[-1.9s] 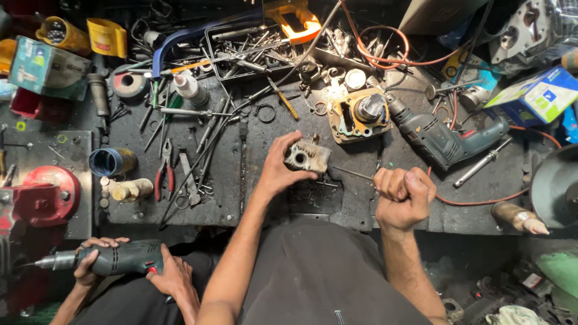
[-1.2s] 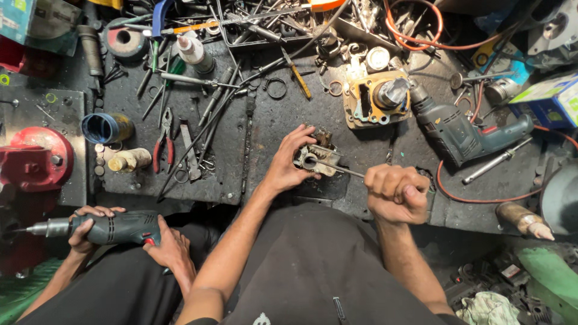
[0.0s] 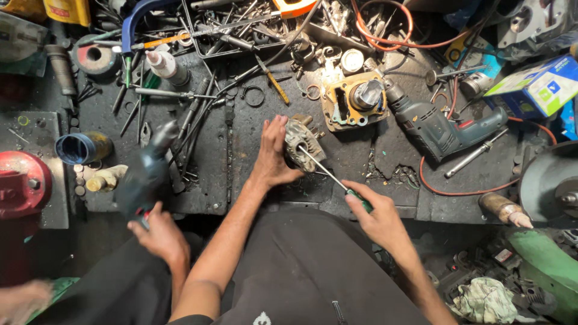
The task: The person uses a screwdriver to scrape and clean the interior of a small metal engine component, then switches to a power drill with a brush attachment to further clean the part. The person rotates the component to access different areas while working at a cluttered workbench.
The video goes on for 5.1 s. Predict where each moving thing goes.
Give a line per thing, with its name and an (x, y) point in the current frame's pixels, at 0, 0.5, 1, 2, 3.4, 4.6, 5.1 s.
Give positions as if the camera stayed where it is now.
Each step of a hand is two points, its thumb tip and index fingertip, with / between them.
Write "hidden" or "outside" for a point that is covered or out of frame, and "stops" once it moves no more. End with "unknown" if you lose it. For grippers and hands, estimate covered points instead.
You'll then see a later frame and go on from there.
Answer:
small metal engine cylinder head: (303, 143) (289, 145) (292, 144) (296, 146) (313, 130) stops
long green-handled screwdriver: (338, 181) (323, 180) (320, 180) (320, 181) (337, 143) (350, 155) (334, 146)
left hand: (308, 170)/(285, 127) (305, 164)/(265, 133) (308, 161)/(268, 132) (309, 170)/(268, 128) (326, 158)/(292, 97) (325, 161)/(300, 106) (320, 159)/(296, 103)
right hand: (351, 201)/(348, 185) (337, 199)/(340, 188) (326, 192)/(327, 187) (319, 182)/(321, 178) (351, 152)/(351, 152) (352, 166)/(353, 170) (336, 155)/(337, 160)

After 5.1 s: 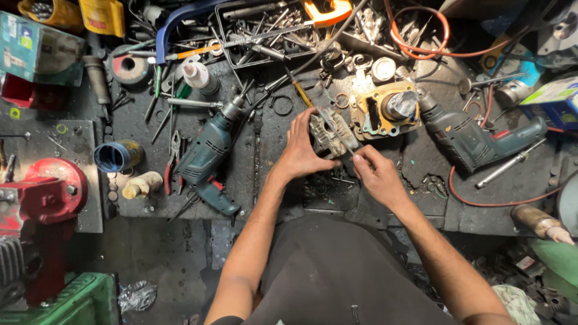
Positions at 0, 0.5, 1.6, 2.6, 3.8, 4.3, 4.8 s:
small metal engine cylinder head: (331, 134) (320, 143) (336, 207) (336, 216) (344, 208) (353, 211) (349, 202)
long green-handled screwdriver: (351, 151) (382, 144) (419, 196) (472, 236) (437, 226) (483, 245) (407, 201)
left hand: (337, 164)/(313, 107) (332, 168)/(304, 113) (317, 233)/(329, 146) (308, 230)/(340, 153) (324, 221)/(338, 143) (351, 249)/(351, 176) (345, 233)/(367, 179)
right hand: (354, 160)/(355, 164) (383, 165)/(387, 153) (504, 242)/(537, 213) (548, 299)/(569, 268) (503, 285)/(514, 257) (519, 298)/(523, 268) (448, 234)/(465, 222)

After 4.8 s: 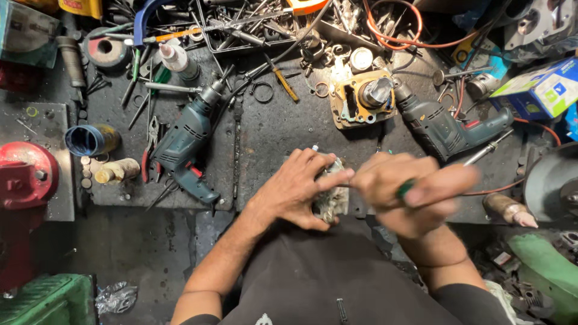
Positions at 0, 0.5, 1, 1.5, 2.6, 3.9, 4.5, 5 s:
small metal engine cylinder head: (331, 194) (284, 122) (285, 122) (327, 157) (322, 154) (312, 145) (297, 141) (296, 139)
long green-handled screwdriver: (384, 189) (438, 176) (420, 172) (388, 179) (420, 202) (368, 175) (331, 149) (371, 160)
left hand: (327, 226)/(348, 171) (308, 154)/(266, 118) (295, 138)/(276, 114) (331, 171)/(309, 138) (333, 168)/(308, 140) (319, 158)/(296, 131) (306, 171)/(276, 113) (304, 161)/(289, 112)
right hand: (421, 219)/(437, 209) (567, 199)/(491, 186) (536, 191)/(482, 170) (494, 242)/(455, 216) (520, 278)/(475, 238) (408, 220)/(381, 189) (346, 151)/(332, 159) (381, 166)/(364, 165)

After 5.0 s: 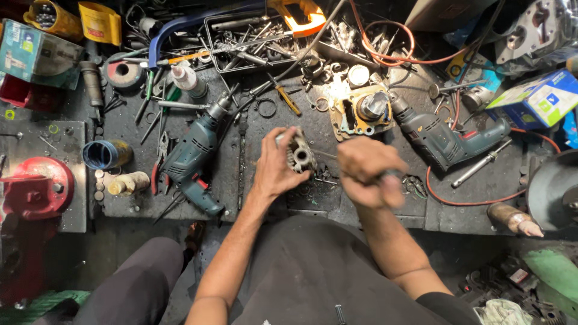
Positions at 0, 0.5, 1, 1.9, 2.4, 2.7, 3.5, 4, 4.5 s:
small metal engine cylinder head: (299, 153) (298, 147) (300, 154) (300, 153) (304, 168) (307, 172) (309, 172) (316, 176) (321, 179)
long green-handled screwdriver: (370, 172) (330, 155) (328, 163) (399, 188) (348, 165) (361, 189) (378, 169) (345, 167) (419, 207)
left hand: (307, 175)/(292, 128) (314, 158)/(279, 120) (317, 167)/(285, 124) (316, 175)/(282, 124) (321, 189)/(288, 139) (325, 193)/(292, 142) (324, 192)/(298, 143) (331, 196)/(302, 149) (335, 199)/(308, 150)
right hand: (379, 176)/(364, 176) (366, 165)/(348, 171) (352, 169)/(349, 173) (516, 246)/(470, 206) (393, 177)/(366, 163) (444, 204)/(411, 183) (458, 181)/(430, 171) (406, 166)/(389, 165) (524, 117)/(536, 119)

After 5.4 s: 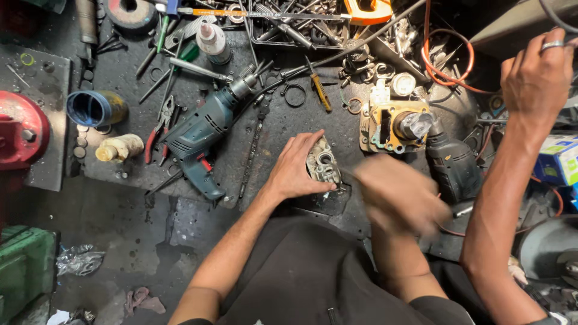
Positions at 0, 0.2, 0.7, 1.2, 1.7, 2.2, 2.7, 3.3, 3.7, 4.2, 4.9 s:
small metal engine cylinder head: (322, 162) (323, 161) (319, 157) (308, 158) (335, 172) (299, 170) (303, 183) (306, 183) (316, 171) (309, 170) (312, 168)
long green-handled screwdriver: (379, 188) (400, 189) (355, 184) (402, 193) (412, 204) (379, 225) (334, 178) (353, 193) (343, 168) (374, 185) (354, 175)
left hand: (332, 188)/(321, 131) (330, 185)/(321, 128) (328, 180)/(317, 126) (315, 177)/(293, 123) (349, 179)/(337, 158) (307, 169)/(282, 144) (311, 183)/(287, 151) (319, 184)/(291, 158) (334, 192)/(307, 144) (325, 180)/(293, 146) (326, 176)/(294, 145)
right hand: (436, 214)/(406, 208) (448, 214)/(413, 198) (391, 223)/(366, 205) (493, 241)/(451, 216) (523, 284)/(467, 246) (473, 321)/(433, 283) (397, 218)/(379, 215) (433, 236)/(409, 230) (402, 202)/(380, 202) (427, 249)/(396, 220) (412, 213)/(380, 207)

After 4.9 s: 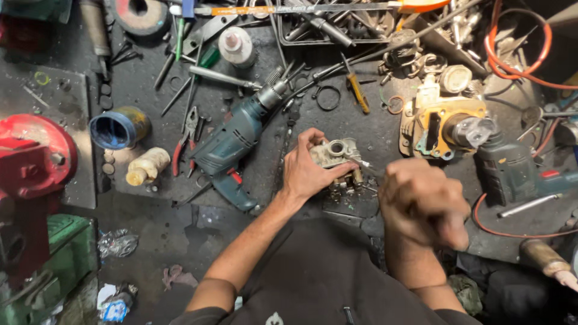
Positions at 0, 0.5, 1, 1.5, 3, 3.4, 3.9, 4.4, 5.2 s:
small metal engine cylinder head: (337, 159) (350, 168) (351, 173) (348, 161) (348, 162) (343, 187) (349, 191) (347, 186) (350, 183)
long green-handled screwdriver: (393, 181) (385, 183) (387, 209) (385, 193) (396, 211) (402, 226) (462, 250) (449, 232) (407, 205)
left hand: (353, 167)/(317, 134) (367, 179)/(336, 140) (362, 184)/(351, 146) (357, 167)/(346, 127) (358, 169)/(352, 121) (351, 195)/(332, 144) (361, 199)/(335, 152) (360, 192)/(333, 149) (364, 188)/(331, 152)
right hand: (465, 231)/(421, 215) (444, 233)/(415, 226) (440, 272)/(414, 251) (414, 227)/(392, 224) (431, 270)/(415, 259) (501, 308)/(456, 286) (545, 321)/(490, 290) (515, 297)/(482, 277) (480, 260)/(467, 252)

